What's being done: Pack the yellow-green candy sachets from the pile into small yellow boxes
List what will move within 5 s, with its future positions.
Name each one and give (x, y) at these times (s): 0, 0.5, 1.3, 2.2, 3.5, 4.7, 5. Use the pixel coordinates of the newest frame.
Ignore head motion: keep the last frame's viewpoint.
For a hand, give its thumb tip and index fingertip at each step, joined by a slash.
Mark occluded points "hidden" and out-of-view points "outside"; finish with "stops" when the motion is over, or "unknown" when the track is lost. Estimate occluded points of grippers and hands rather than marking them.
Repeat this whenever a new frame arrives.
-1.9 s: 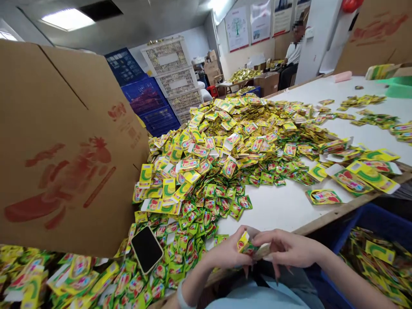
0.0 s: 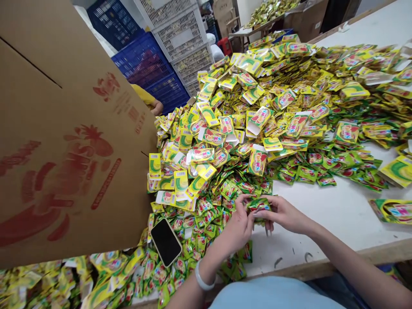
small yellow candy box: (257, 160) (259, 154) (262, 204) outside outside stops
bunch of yellow-green candy sachets: (257, 205) (276, 195) (267, 189) hidden hidden hidden hidden
bunch of yellow-green candy sachets: hidden hidden hidden hidden (312, 183) (300, 190) (302, 192)
left hand: (256, 213)/(253, 197) (270, 164)/(254, 148) (280, 219)/(267, 194) (263, 184)/(265, 171) (282, 176)/(277, 169) (268, 148)/(264, 148) (256, 151)/(248, 144)
right hand: (254, 214)/(250, 211) (273, 193)/(274, 197) (271, 194)/(262, 195) (376, 164)/(378, 162) (323, 184)/(322, 185) (297, 190)/(292, 186) (301, 193)/(295, 191)

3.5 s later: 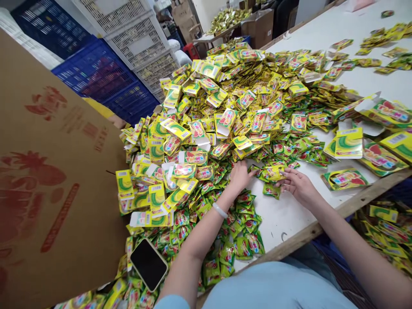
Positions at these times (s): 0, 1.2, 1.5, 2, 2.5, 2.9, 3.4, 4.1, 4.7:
small yellow candy box: (221, 151) (219, 149) (219, 148) (241, 186) (245, 202) (248, 210) (253, 220) (332, 128) (332, 128)
bunch of yellow-green candy sachets: (275, 173) (266, 181) (267, 183) (258, 162) (258, 186) (253, 201) hidden hidden hidden
left hand: (254, 171)/(249, 166) (235, 149)/(233, 149) (227, 153)/(219, 147) (255, 199)/(250, 196) (256, 211)/(252, 180) (260, 222)/(252, 184) (266, 238)/(252, 192) (231, 159)/(232, 153) (240, 165)/(242, 167)
right hand: (282, 173)/(283, 174) (263, 182)/(261, 179) (265, 184)/(264, 183) (258, 172)/(257, 165) (256, 190)/(247, 188) (258, 203)/(246, 204) (264, 232)/(254, 235) (267, 184)/(262, 178) (264, 176)/(268, 182)

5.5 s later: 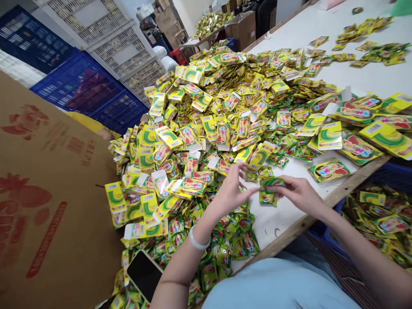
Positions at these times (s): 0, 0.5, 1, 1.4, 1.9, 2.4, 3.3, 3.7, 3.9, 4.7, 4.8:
small yellow candy box: (260, 155) (252, 157) (249, 192) (254, 206) (287, 171) (340, 115) hidden hidden hidden hidden hidden
small yellow candy box: (221, 166) (221, 166) (221, 166) (221, 166) (221, 166) (221, 166) (221, 166) (221, 166) (221, 166) (240, 183) (239, 180)
bunch of yellow-green candy sachets: (272, 183) (298, 176) (258, 182) hidden hidden hidden hidden hidden hidden hidden hidden
bunch of yellow-green candy sachets: hidden hidden hidden hidden hidden hidden (272, 176) (249, 178) (252, 176) (263, 179) (257, 184)
left hand: (261, 188)/(253, 169) (253, 171)/(246, 151) (264, 212)/(255, 205) (268, 233)/(260, 216) (261, 195)/(260, 178) (236, 177)/(233, 164) (235, 159)/(238, 165) (246, 175)/(252, 180) (253, 184)/(252, 180) (239, 176)/(234, 174) (241, 176)/(239, 176)
right hand: (270, 190)/(269, 191) (295, 177)/(294, 178) (261, 184)/(252, 186) (270, 199)/(269, 209) (300, 171)/(298, 174) (257, 201)/(248, 189) (274, 168)/(270, 177) (251, 173)/(249, 177) (249, 176)/(248, 175) (261, 184)/(259, 181) (256, 188)/(253, 186)

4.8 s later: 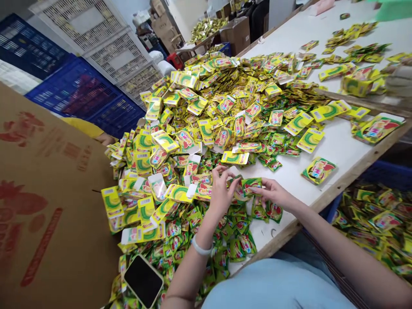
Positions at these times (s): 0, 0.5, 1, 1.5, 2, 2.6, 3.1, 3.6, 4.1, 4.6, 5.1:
small yellow candy box: (234, 183) (234, 189) (241, 201) (252, 211) (333, 126) stops
small yellow candy box: (235, 158) (235, 158) (235, 158) (235, 158) (235, 158) (235, 158) (237, 159) (201, 126) hidden hidden hidden
bunch of yellow-green candy sachets: (252, 185) (257, 177) (245, 193) hidden hidden hidden hidden hidden hidden hidden hidden
bunch of yellow-green candy sachets: hidden hidden hidden hidden hidden (265, 194) (271, 149) hidden hidden hidden hidden
left hand: (237, 179)/(235, 178) (248, 195)/(244, 184) (256, 211)/(248, 179) (267, 229)/(256, 185) (228, 183)/(225, 177) (239, 197)/(243, 186) (241, 173)/(241, 149) (201, 151)/(199, 141) (243, 197)/(248, 176) (248, 192)/(236, 175) (239, 204)/(237, 187)
right hand: (251, 189)/(249, 187) (254, 184)/(252, 178) (252, 201)/(239, 205) (257, 224)/(253, 233) (270, 186)/(271, 180) (262, 196)/(262, 197) (266, 146)/(266, 150) (206, 139)/(209, 135) (232, 94)/(240, 88) (241, 125)/(243, 120) (261, 147)/(259, 134)

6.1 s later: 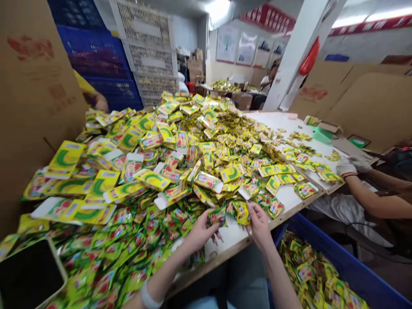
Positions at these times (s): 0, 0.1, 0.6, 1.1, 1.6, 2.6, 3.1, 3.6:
small yellow candy box: (249, 190) (249, 190) (249, 190) (249, 190) (252, 207) (234, 233) (235, 242) (237, 242)
bunch of yellow-green candy sachets: (232, 214) (231, 220) (225, 224) (252, 227) (255, 226) (243, 228) hidden hidden
left hand: (224, 224)/(220, 215) (223, 224)/(222, 219) (224, 225)/(227, 225) (240, 203)/(243, 196) (244, 200)/(247, 200) (245, 253)/(244, 213) (241, 265)/(245, 218) (246, 265)/(245, 223)
right hand: (247, 206)/(244, 212) (243, 213)/(242, 218) (231, 220)/(231, 211) (249, 229)/(247, 224) (255, 232)/(251, 225) (242, 236)/(232, 231) (243, 256)/(231, 256) (239, 248)/(238, 256)

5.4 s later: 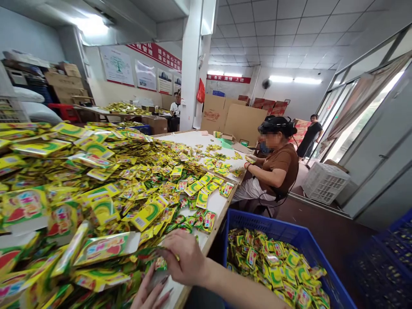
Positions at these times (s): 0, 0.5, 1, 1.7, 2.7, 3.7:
bunch of yellow-green candy sachets: (154, 256) (340, 171) (170, 265) (168, 284) (182, 257) (181, 291)
right hand: (162, 260)/(155, 262) (358, 177)/(356, 171) (178, 257)/(180, 270) (174, 278)/(180, 284) (188, 246)/(191, 250) (181, 303)/(182, 299)

